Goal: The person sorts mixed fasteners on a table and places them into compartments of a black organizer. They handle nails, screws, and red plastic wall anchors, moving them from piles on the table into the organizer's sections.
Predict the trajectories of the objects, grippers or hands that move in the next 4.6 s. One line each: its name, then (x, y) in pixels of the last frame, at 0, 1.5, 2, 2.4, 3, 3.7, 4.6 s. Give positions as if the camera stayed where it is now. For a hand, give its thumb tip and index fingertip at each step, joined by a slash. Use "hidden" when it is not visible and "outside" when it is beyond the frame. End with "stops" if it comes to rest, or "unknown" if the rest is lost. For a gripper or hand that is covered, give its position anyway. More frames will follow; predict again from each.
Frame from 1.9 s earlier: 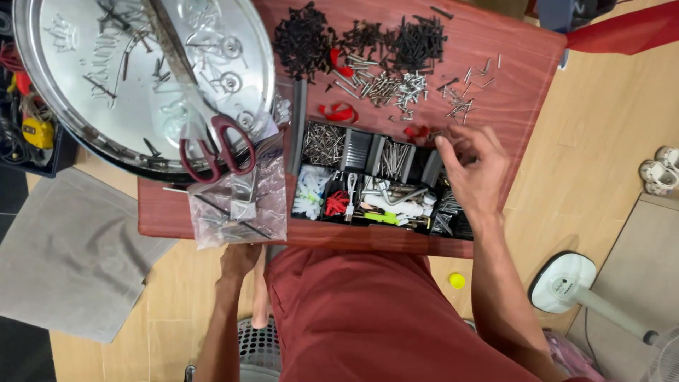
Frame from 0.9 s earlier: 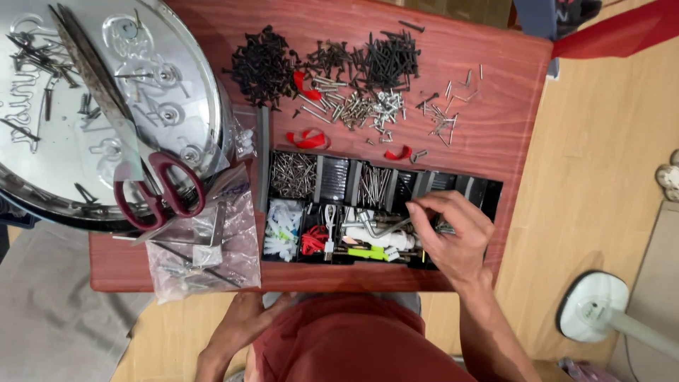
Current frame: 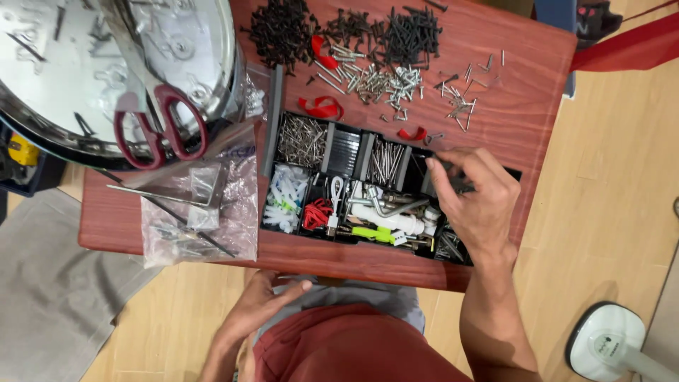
left hand: (307, 286)/(302, 265) (302, 281)/(301, 280) (299, 284)/(294, 279) (298, 287)/(291, 283) (294, 293)/(281, 296) (280, 314)/(286, 311) (259, 298)/(262, 265)
right hand: (434, 159)/(444, 152) (431, 136)/(440, 128) (431, 134)/(439, 127) (431, 130)/(436, 122) (425, 130)/(430, 123) (420, 127)/(427, 122) (407, 133)/(415, 125)

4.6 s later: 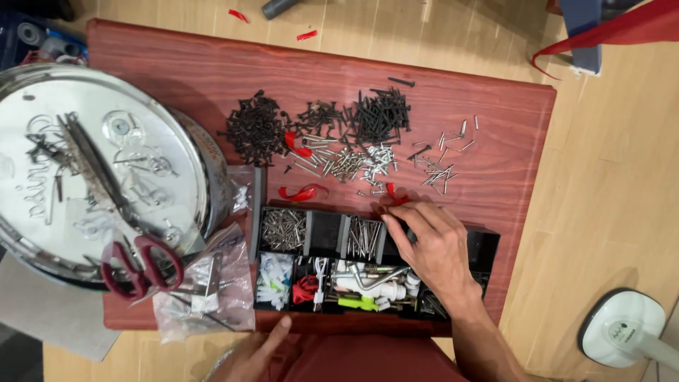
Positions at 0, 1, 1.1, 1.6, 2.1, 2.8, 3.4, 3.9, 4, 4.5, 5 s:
first bunch of thin silver nails: (437, 175) (437, 175) (437, 175) (437, 175) (437, 175) (437, 188) (445, 194) (292, 254) (285, 250) hidden hidden
left hand: (269, 347)/(270, 315) (312, 302)/(322, 296) (322, 299)/(331, 287) (350, 279)/(345, 254) (348, 276)/(339, 253) (340, 269)/(336, 252) (301, 282)/(294, 271) (279, 302)/(266, 311) (268, 331)/(255, 339) (275, 337)/(272, 337) (275, 325)/(274, 330)
right hand: (387, 216)/(395, 209) (362, 250)/(373, 235) (362, 253)/(372, 237) (384, 272)/(395, 257) (448, 227)/(454, 217) (446, 196)/(446, 182) (445, 195)/(448, 185) (301, 254)/(299, 248) (293, 251)/(292, 244) (293, 263)/(304, 253) (287, 259)/(298, 249)

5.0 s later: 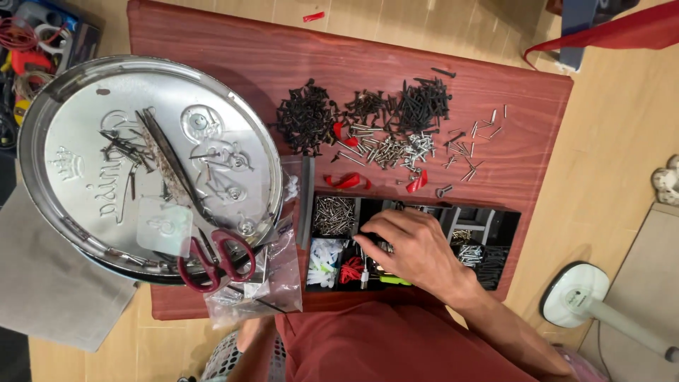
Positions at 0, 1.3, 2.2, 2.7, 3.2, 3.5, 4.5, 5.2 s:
left hand: (293, 299)/(290, 304) (407, 219)/(393, 202) (412, 33)/(404, 4) (403, 29)/(388, 36) unknown
right hand: (360, 239)/(371, 230) (505, 204)/(516, 189) (502, 77)/(530, 39) (498, 86)/(520, 47) (500, 124)/(530, 82) (497, 222)/(508, 194) (476, 277)/(490, 274) (499, 276)/(511, 278)

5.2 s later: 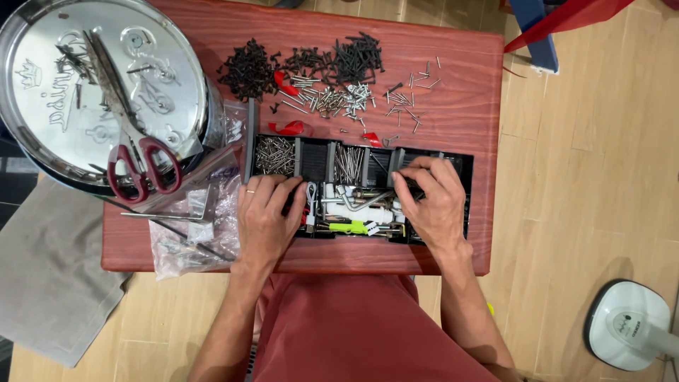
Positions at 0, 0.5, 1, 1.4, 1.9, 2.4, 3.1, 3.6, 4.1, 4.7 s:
second bunch of thin silver nails: (399, 101) (399, 101) (399, 101) (399, 101) (397, 100) (405, 107) (275, 158) (261, 163) hidden hidden
left hand: (302, 188)/(298, 180) (286, 179)/(282, 165) (287, 175)/(278, 158) (293, 172)/(287, 153) (294, 168)/(287, 150) (272, 167)/(265, 151) (257, 173)/(244, 162) (254, 173)/(245, 162) (260, 173)/(253, 159) (282, 174)/(279, 165)
right hand: (396, 176)/(404, 172) (379, 157)/(385, 155) (376, 153)/(381, 146) (399, 125)/(420, 95) (395, 111)/(403, 97) (405, 116)/(409, 102) (282, 162)/(279, 153) (271, 163)/(267, 154) (340, 130)/(339, 118) (414, 130)/(417, 116)

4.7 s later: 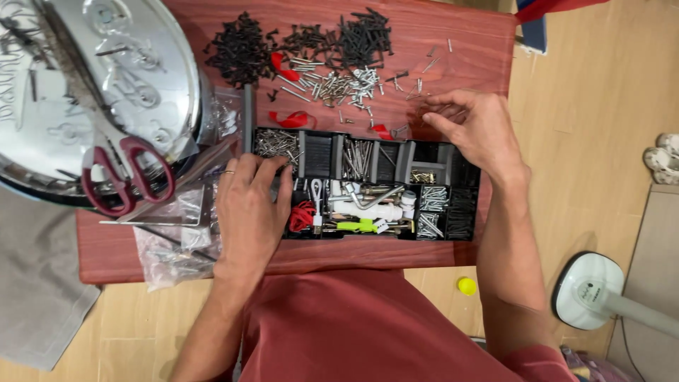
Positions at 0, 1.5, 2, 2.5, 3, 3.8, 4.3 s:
third bunch of thin silver nails: hidden hidden (410, 95) (410, 95) (410, 95) (410, 95) (424, 99)
left hand: (288, 170)/(284, 160) (296, 165)/(291, 155) (299, 164)/(293, 151) (299, 164)/(293, 152) (301, 164)/(296, 152) (304, 163)/(299, 150) (306, 161)/(301, 148)
right hand: (428, 117)/(431, 101) (409, 83)/(409, 71) (409, 61)/(409, 54) (409, 73)/(412, 65) (406, 76)/(412, 72) (442, 75)/(453, 54) (425, 117)/(439, 77)

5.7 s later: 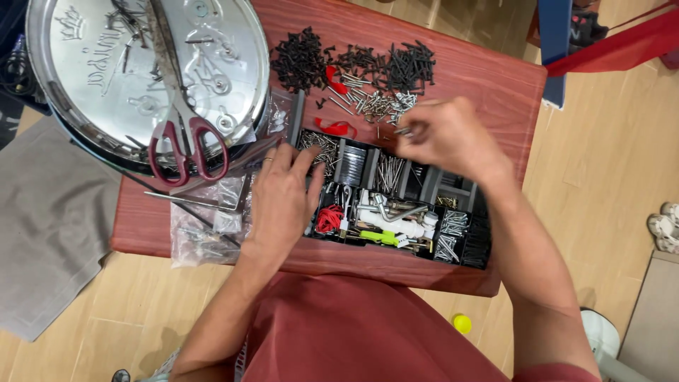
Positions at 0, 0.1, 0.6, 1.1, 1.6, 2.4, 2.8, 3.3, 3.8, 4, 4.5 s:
third bunch of thin silver nails: (404, 131) (359, 145) (313, 160) hidden hidden hidden hidden hidden hidden hidden hidden
small pinch of thin silver nails: hidden (461, 121) (461, 121) (461, 121) (459, 122) (457, 124) (451, 122) (334, 140) hidden hidden hidden
left hand: (319, 167)/(316, 150) (320, 169)/(317, 151) (305, 167)/(303, 157) (305, 166)/(302, 157) (327, 166)/(322, 151) (333, 164)/(327, 152) (319, 163)/(314, 152) (308, 168)/(300, 157) (313, 164)/(310, 154) (319, 165)/(315, 155) (310, 163)/(308, 153)
right hand: (409, 136)/(402, 130) (369, 146)/(361, 143) (338, 170)/(331, 157) (338, 166)/(328, 156) (454, 134)/(450, 114) (458, 132)/(456, 119) (453, 127)/(454, 119) (347, 146)/(345, 144) (438, 114)/(442, 106) (455, 129)/(457, 117) (418, 134)/(420, 130)

